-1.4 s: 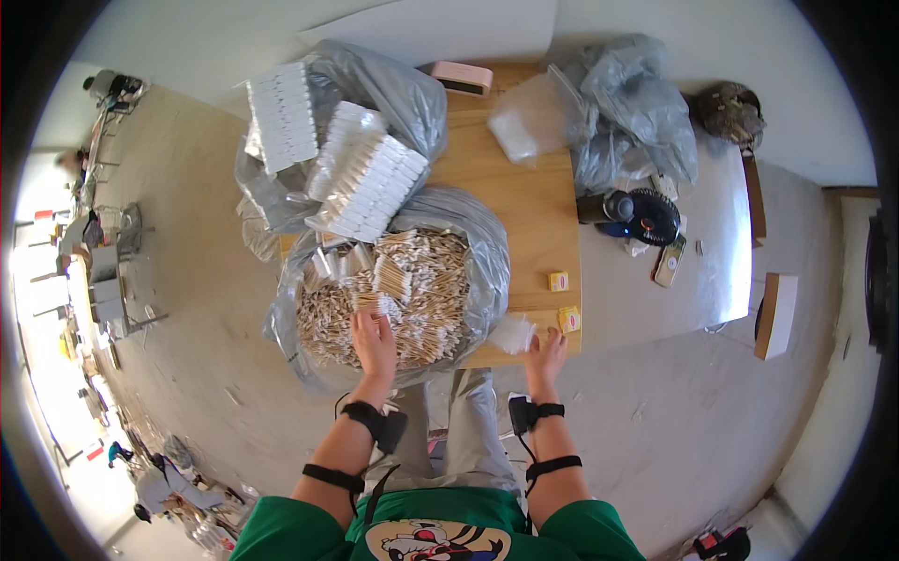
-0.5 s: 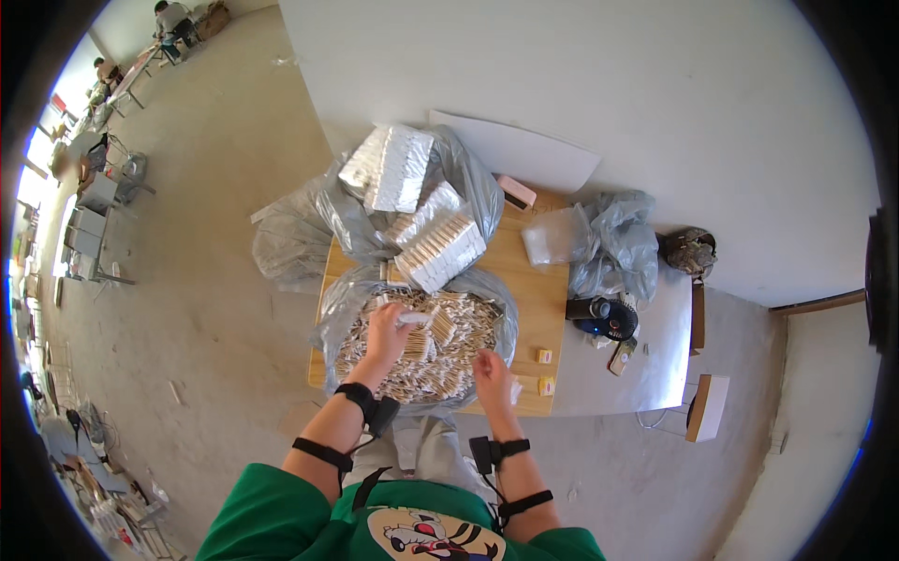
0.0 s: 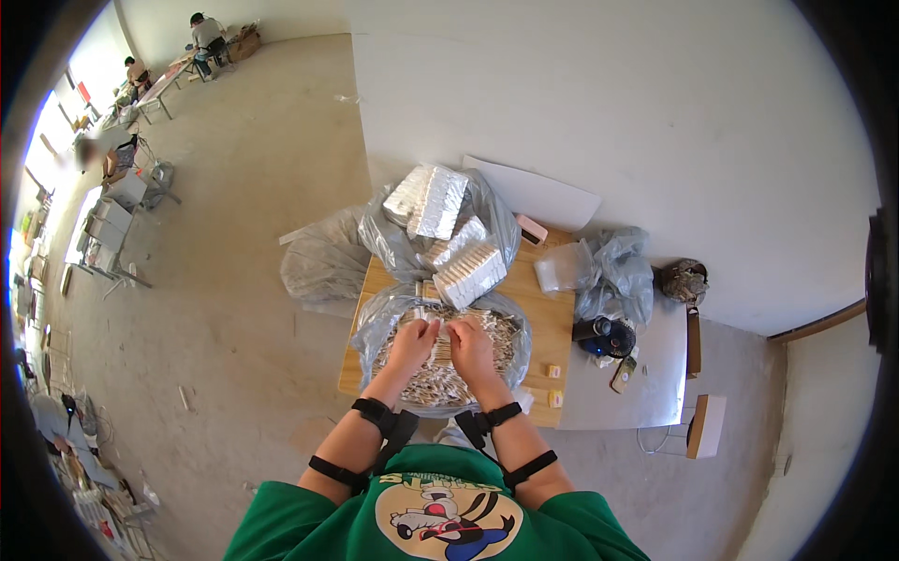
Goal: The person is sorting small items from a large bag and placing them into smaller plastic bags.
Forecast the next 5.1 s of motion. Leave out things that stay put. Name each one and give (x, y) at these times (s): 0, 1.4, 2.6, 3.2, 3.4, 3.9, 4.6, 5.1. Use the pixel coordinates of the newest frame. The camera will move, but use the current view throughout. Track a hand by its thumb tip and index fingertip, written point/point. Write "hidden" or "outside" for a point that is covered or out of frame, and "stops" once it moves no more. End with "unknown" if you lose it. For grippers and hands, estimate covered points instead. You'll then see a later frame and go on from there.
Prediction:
small clear cotton swab bag: (440, 324) (447, 332) (450, 334) (449, 334) (448, 336) (433, 335) (426, 337) (421, 342)
left hand: (439, 326)/(428, 330) (446, 346)/(438, 347) (438, 325)/(433, 325) (431, 317)/(424, 328) (436, 323)/(432, 328) (414, 317)/(409, 322) (423, 331)/(409, 327) (417, 338)/(405, 331)
right hand: (453, 329)/(453, 326) (453, 333)/(452, 324) (463, 315)/(460, 317) (470, 320)/(468, 329) (470, 319)/(468, 327) (470, 317)/(469, 328) (477, 327)/(484, 329) (464, 337)/(464, 339)

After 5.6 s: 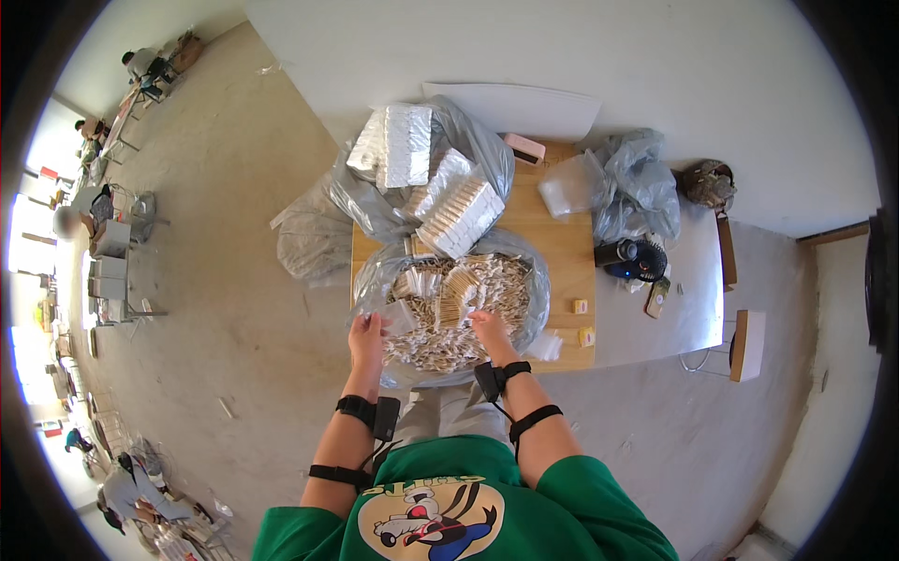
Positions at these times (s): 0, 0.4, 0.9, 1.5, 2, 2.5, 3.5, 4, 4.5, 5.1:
small clear cotton swab bag: (398, 318) (401, 329) (483, 326) (544, 346) stops
small clear cotton swab bag: hidden hidden (421, 281) (421, 281) (421, 281) (408, 287) (447, 315) (430, 308) stops
small yellow and white label: (468, 318) (481, 313) (562, 342) (584, 335) stops
left hand: (377, 313)/(379, 318) (378, 323)/(383, 330) (454, 315)/(458, 325) (519, 339)/(521, 347) (521, 341)/(520, 347) (400, 298)/(384, 298) (418, 307)/(425, 309) (425, 293)/(426, 305) (439, 305)/(436, 315) (433, 315)/(425, 319)
right hand: (471, 320)/(470, 313) (475, 321)/(478, 311) (563, 341)/(561, 342) (586, 337)/(593, 336) (553, 365)/(557, 362) (561, 355)/(568, 349) (460, 311)/(460, 297) (442, 297)/(447, 281) (441, 313)/(441, 297) (451, 310)/(454, 296)

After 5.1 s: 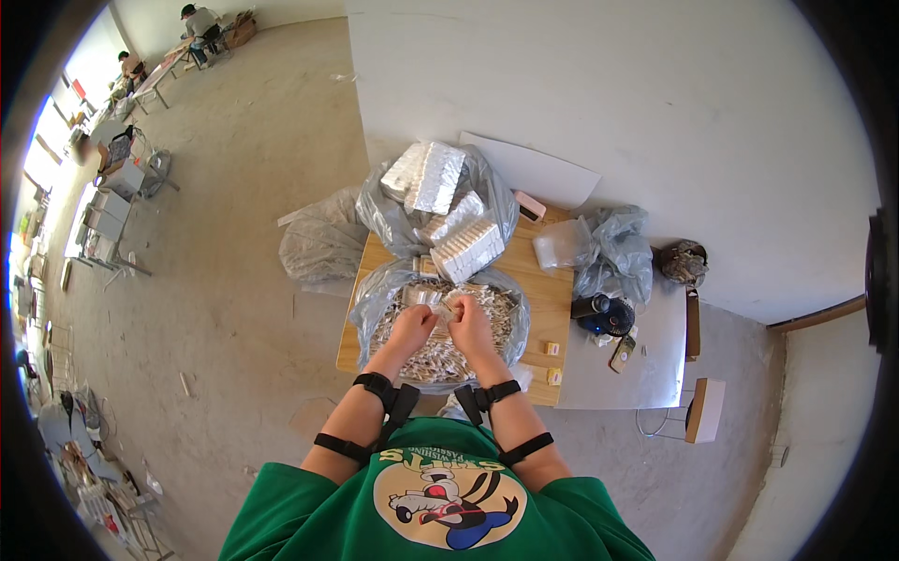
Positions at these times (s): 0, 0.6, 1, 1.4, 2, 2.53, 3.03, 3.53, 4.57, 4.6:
small clear cotton swab bag: (442, 311) (437, 307) (437, 309) (438, 317) (436, 310) (433, 308) (415, 305) (413, 320) (526, 376) (525, 375)
small yellow and white label: hidden hidden hidden hidden hidden hidden (467, 314) (481, 312) (549, 380) (548, 379)
left hand: (436, 317)/(428, 320) (420, 303)/(406, 303) (431, 308)/(421, 309) (436, 310)/(427, 313) (421, 293)/(418, 304) (412, 291)/(410, 299) (386, 297)/(382, 308) (388, 311)/(385, 322) (500, 370)/(497, 375) (499, 369)/(497, 374)
right hand: (453, 316)/(459, 305) (459, 310)/(457, 308) (452, 299)/(454, 295) (445, 295)/(446, 299) (455, 291)/(456, 303) (465, 291)/(465, 303) (474, 306)/(471, 314) (485, 319)/(485, 319) (549, 384)/(548, 388) (549, 383)/(548, 388)

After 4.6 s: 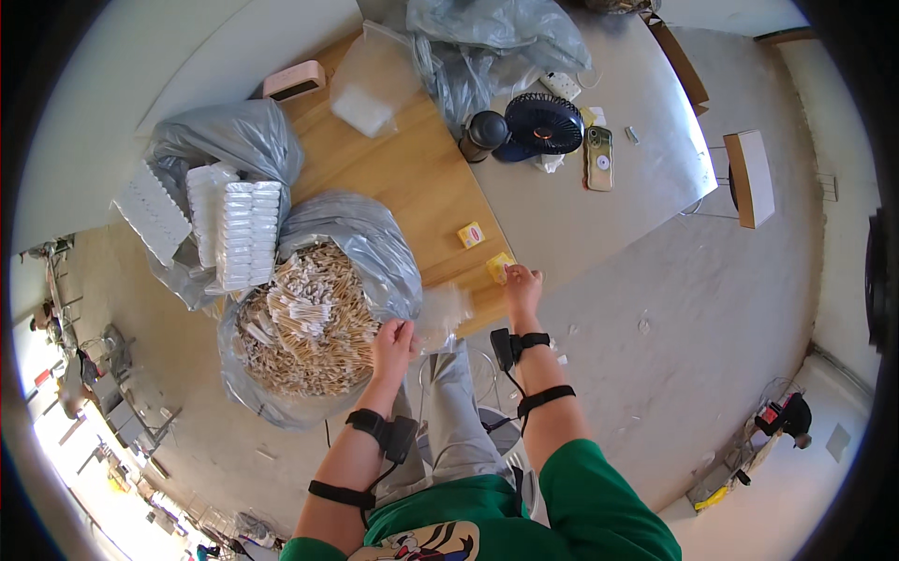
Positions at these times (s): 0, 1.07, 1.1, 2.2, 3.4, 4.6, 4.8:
small clear cotton swab bag: (434, 331) (439, 307) stops
small clear cotton swab bag: hidden (257, 331) (257, 328) (237, 376) (227, 394) stops
left hand: (409, 323)/(412, 330) (264, 327)/(248, 328) (264, 322)/(246, 322) (226, 389)/(240, 391) (236, 400)/(237, 396) (218, 401)/(217, 388) (208, 395)/(211, 389)
right hand: (509, 268)/(514, 272) (473, 308)/(481, 299) (476, 310)/(483, 301) (235, 362)/(243, 341) (226, 393)/(214, 379) (213, 382)/(217, 377) (206, 379)/(214, 368)

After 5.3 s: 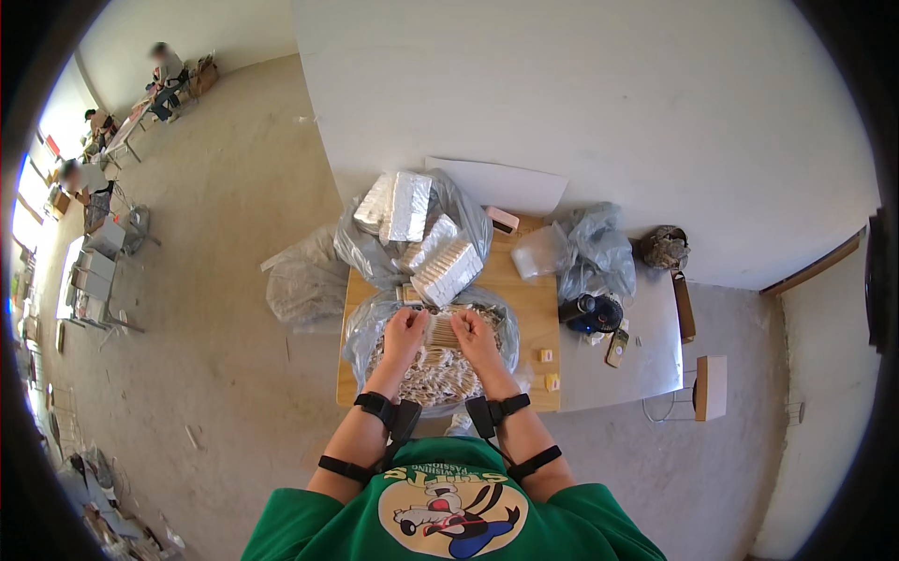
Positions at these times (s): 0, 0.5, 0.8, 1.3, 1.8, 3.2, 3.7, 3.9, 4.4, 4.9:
small clear cotton swab bag: (441, 330) (440, 331) (436, 330) (408, 345) (384, 374) (518, 391) (522, 379) (518, 377) (512, 382) (522, 378)
small yellow and white label: hidden hidden hidden (461, 346) (479, 348) (549, 383) stops
left hand: (422, 312)/(418, 322) (422, 318)/(417, 329) (417, 314)/(412, 325) (390, 338)/(385, 346) (363, 365)/(360, 370) (500, 383)/(498, 389) (494, 387)/(491, 390) (482, 393)/(480, 395) (463, 387)/(462, 390) (406, 334)/(391, 311)
right hand: (454, 318)/(456, 323) (464, 316)/(464, 329) (470, 314)/(468, 326) (469, 339)/(468, 345) (482, 339)/(480, 339) (550, 386)/(555, 392) (535, 376)/(536, 377) (524, 373)/(529, 372) (507, 395)/(515, 392) (525, 400)/(536, 393)

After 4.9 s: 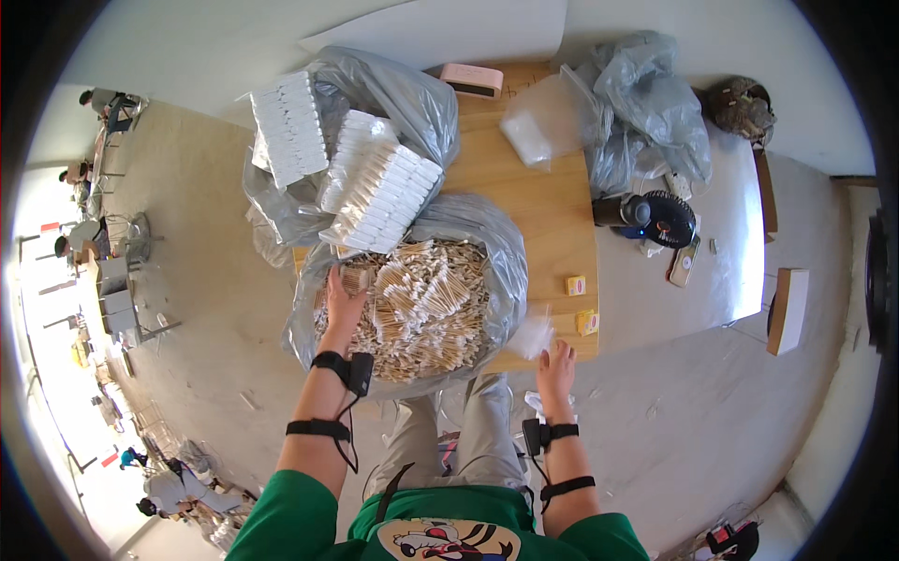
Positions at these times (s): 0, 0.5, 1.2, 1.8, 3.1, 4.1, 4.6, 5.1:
small clear cotton swab bag: (354, 279) (365, 277) (345, 282) (331, 358) (319, 366) (331, 377) (338, 351) (340, 374)
left hand: (363, 290)/(337, 264) (368, 296)/(348, 278) (352, 290)/(339, 286) (329, 335)/(325, 336) (331, 358)/(335, 357) (338, 376)/(328, 378) (311, 361)/(322, 355) (329, 362)/(328, 356)
right hand: (545, 353)/(561, 342) (515, 350)/(523, 334) (469, 347)/(474, 340) (346, 346)/(346, 339) (341, 370)/(333, 352) (354, 359)/(350, 348) (387, 335)/(380, 319) (347, 339)/(357, 335)

